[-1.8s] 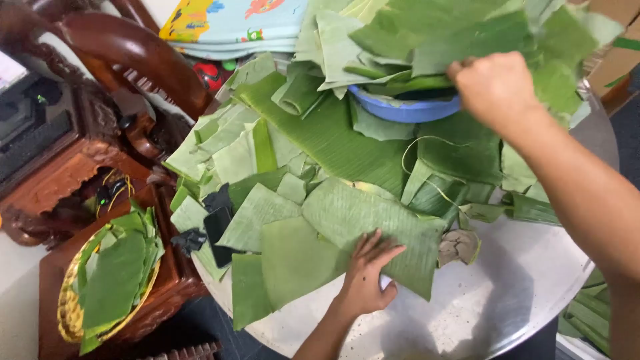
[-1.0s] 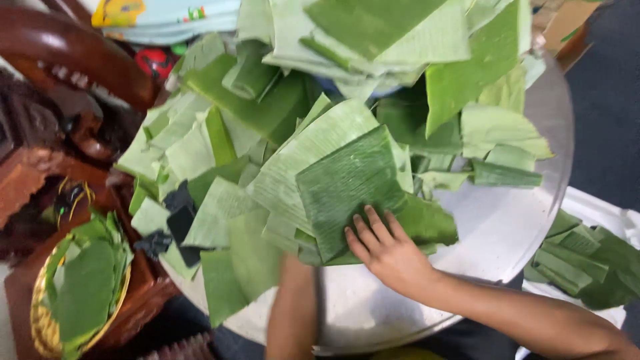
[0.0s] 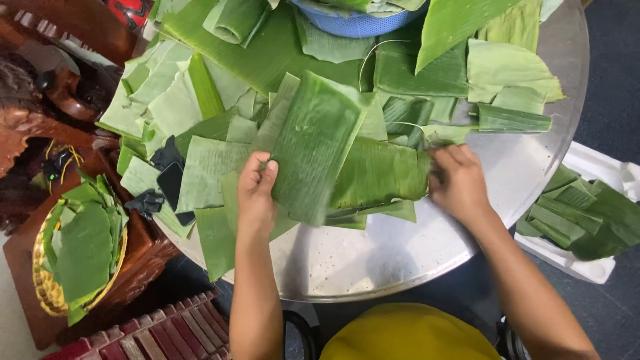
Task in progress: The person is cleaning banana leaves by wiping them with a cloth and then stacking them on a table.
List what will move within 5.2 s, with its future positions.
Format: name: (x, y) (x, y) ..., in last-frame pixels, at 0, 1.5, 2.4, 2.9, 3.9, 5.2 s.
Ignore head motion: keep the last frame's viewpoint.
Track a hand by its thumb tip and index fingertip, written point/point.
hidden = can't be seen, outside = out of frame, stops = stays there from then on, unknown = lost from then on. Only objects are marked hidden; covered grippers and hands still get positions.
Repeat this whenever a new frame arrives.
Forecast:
beige wiping cloth: (435, 165) (521, 188) (428, 218) (402, 245) (354, 259) (407, 293)
dark green banana leaf piece with pale underside: (315, 147) (436, 206) (401, 184) (405, 194) stops
pale ribbed banana leaf piece: (280, 115) (280, 115) (288, 115) (290, 125) stops
left hand: (265, 167)/(267, 164) (417, 246)/(427, 228) (332, 160)/(326, 143) (362, 241)/(367, 240) (321, 261)/(308, 232) (402, 287)/(390, 293)
right hand: (432, 179)/(430, 159) (532, 200)/(519, 183) (431, 216)/(424, 196) (475, 208)/(458, 215) (386, 258)/(372, 230) (401, 293)/(396, 238)

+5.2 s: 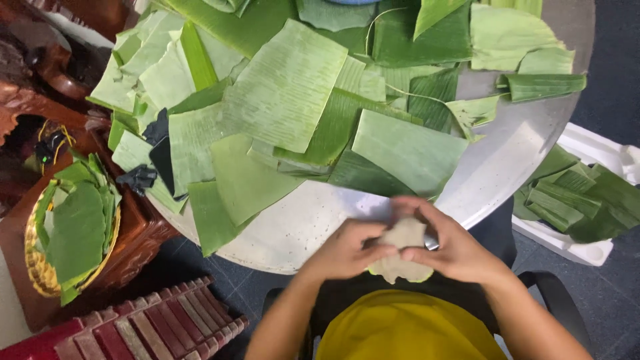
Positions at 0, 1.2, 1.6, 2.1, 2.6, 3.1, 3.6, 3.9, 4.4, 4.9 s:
beige wiping cloth: (403, 250) (589, 182) (550, 183) (481, 145) (596, 164) (470, 152) (461, 135) (521, 136) (495, 161) (511, 120)
dark green banana leaf piece with pale underside: (400, 158) (469, 184) (457, 186) (443, 174) (438, 140) (425, 137) (424, 137) (449, 124) (454, 171) (453, 172)
bright green banana leaf piece with ragged edge: (340, 125) (340, 125) (349, 114) (352, 102) stops
left hand: (398, 247)/(386, 255) (431, 207)/(426, 188) (403, 152)/(407, 134) (424, 190)/(419, 171) (393, 138)/(383, 133) (422, 231)/(419, 220) (422, 231)/(418, 219) (427, 215)/(423, 201) (441, 266)/(426, 236) (414, 254)/(429, 238)
right hand: (397, 254)/(392, 202) (609, 190)/(621, 176) (556, 188)/(569, 182) (496, 139)/(504, 131) (622, 184)/(621, 163) (458, 164)/(457, 162) (463, 142)/(457, 132) (530, 131)/(525, 120) (507, 170)/(499, 172) (508, 142)/(495, 126)

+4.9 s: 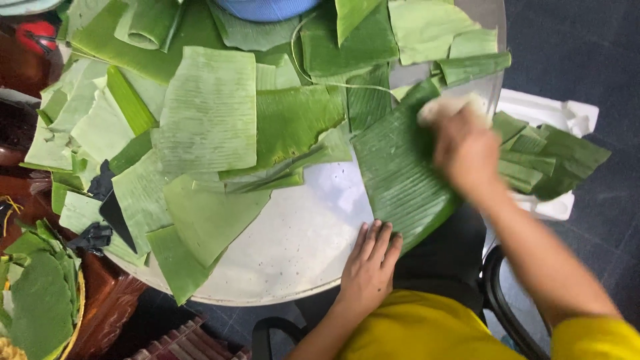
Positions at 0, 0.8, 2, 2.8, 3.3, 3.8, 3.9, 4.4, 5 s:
beige wiping cloth: (450, 110) (379, 129) (385, 167) (535, 194) (385, 204) (361, 214) (363, 184) (357, 182) (345, 183)
dark green banana leaf piece with pale underside: (410, 168) (410, 173) (416, 169) (375, 111) (382, 163) (363, 172) (372, 181) (383, 187) (386, 186)
left hand: (389, 258)/(400, 238) (390, 257)/(399, 236) (363, 163)/(355, 149) (393, 178)/(408, 166) (402, 255)/(399, 237) (406, 262)/(401, 244) (405, 262)/(400, 238) (364, 258)/(357, 234) (361, 253)/(356, 235)
right hand: (452, 131)/(437, 118) (396, 130)/(388, 155) (380, 189)/(376, 186) (557, 192)/(560, 176) (384, 222)/(368, 216) (377, 224)/(359, 226) (377, 183)/(368, 194) (362, 203)/(353, 197) (340, 211)/(343, 207)

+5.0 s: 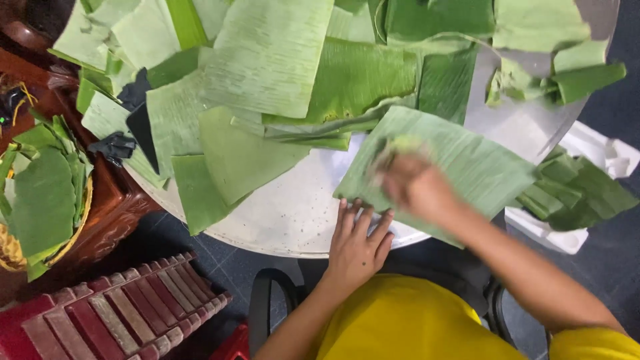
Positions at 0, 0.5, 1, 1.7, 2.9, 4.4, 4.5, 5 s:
beige wiping cloth: (395, 158) (389, 137) (354, 184) (399, 199) (480, 106) (357, 209) (381, 199) (402, 207)
dark green banana leaf piece with pale underside: (435, 172) (436, 174) (436, 161) (431, 168) (424, 167) (437, 189) (433, 188) (427, 185)
left hand: (394, 232)/(393, 213) (387, 233)/(390, 215) (375, 231)/(375, 212) (362, 223)/(364, 214) (431, 218)/(431, 208) (356, 247)/(355, 241) (357, 244)/(355, 243) (412, 244)/(419, 234)
right hand: (382, 185)/(385, 182) (382, 155)/(386, 144) (356, 198)/(353, 195) (401, 215)/(390, 205) (487, 128)/(476, 117) (372, 228)/(345, 224) (392, 216)/(372, 215) (416, 220)/(406, 211)

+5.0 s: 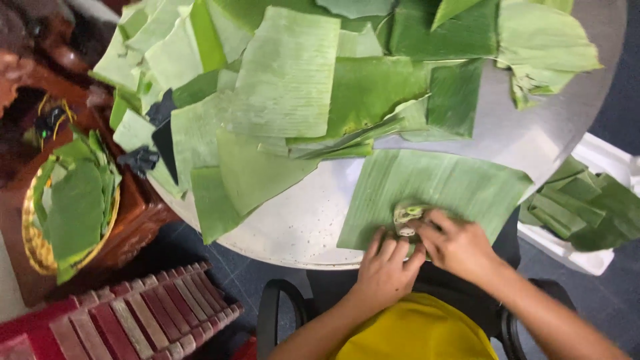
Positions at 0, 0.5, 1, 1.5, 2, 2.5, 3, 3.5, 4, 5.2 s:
beige wiping cloth: (409, 220) (578, 122) (477, 164) (454, 152) (428, 163) (397, 155) (433, 141) (436, 137) (436, 137) (404, 166)
dark green banana leaf piece with pale underside: (432, 198) (454, 194) (392, 168) (390, 167) (395, 211) (398, 212) (394, 218) (464, 221) (588, 201) hidden
pale ribbed banana leaf piece: (285, 73) (285, 73) (285, 73) (285, 73) (285, 73) (285, 73) (285, 73) (285, 73) (285, 77) (378, 204)
left hand: (414, 256)/(421, 246) (356, 217)/(369, 212) (373, 249)/(365, 232) (399, 262)/(399, 246) (423, 301)/(427, 271) (386, 266)/(393, 249) (360, 256)/(361, 240) (366, 199)/(356, 168) (297, 139)/(296, 127) (378, 263)/(377, 246)
right hand: (421, 233)/(411, 223) (612, 119)/(617, 109) (479, 186)/(476, 173) (457, 182)/(453, 185) (441, 184)/(428, 179) (399, 176)/(393, 198) (436, 141)/(438, 116) (522, 202)/(516, 176) (624, 199)/outside (416, 171)/(417, 146)

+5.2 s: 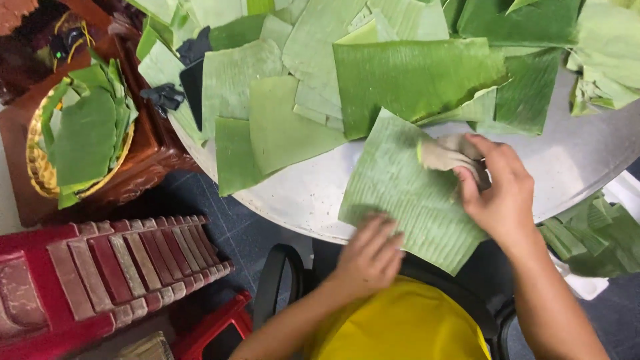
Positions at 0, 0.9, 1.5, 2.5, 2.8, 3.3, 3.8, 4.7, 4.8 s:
beige wiping cloth: (452, 158) (362, 172) (359, 189) (419, 185) (386, 175) (353, 205) (483, 219) (528, 146) (529, 148)
pale ribbed banana leaf piece: (412, 192) (425, 194) (405, 158) (406, 158) (412, 155) (437, 174) (423, 148) (444, 145) (442, 145)
left hand: (398, 251)/(402, 234) (365, 244)/(365, 232) (389, 240)/(385, 220) (407, 227)/(401, 216) (320, 206)/(326, 181) (339, 203)/(357, 184) (383, 203)/(374, 178) (427, 226)/(445, 209) (423, 214)/(442, 207)
right hand: (463, 165)/(471, 140) (381, 185)/(382, 184) (374, 190)/(370, 184) (430, 196)/(425, 193) (393, 200)/(395, 200) (356, 216)/(361, 218) (508, 221)/(492, 208) (533, 164)/(538, 149) (534, 164)/(538, 151)

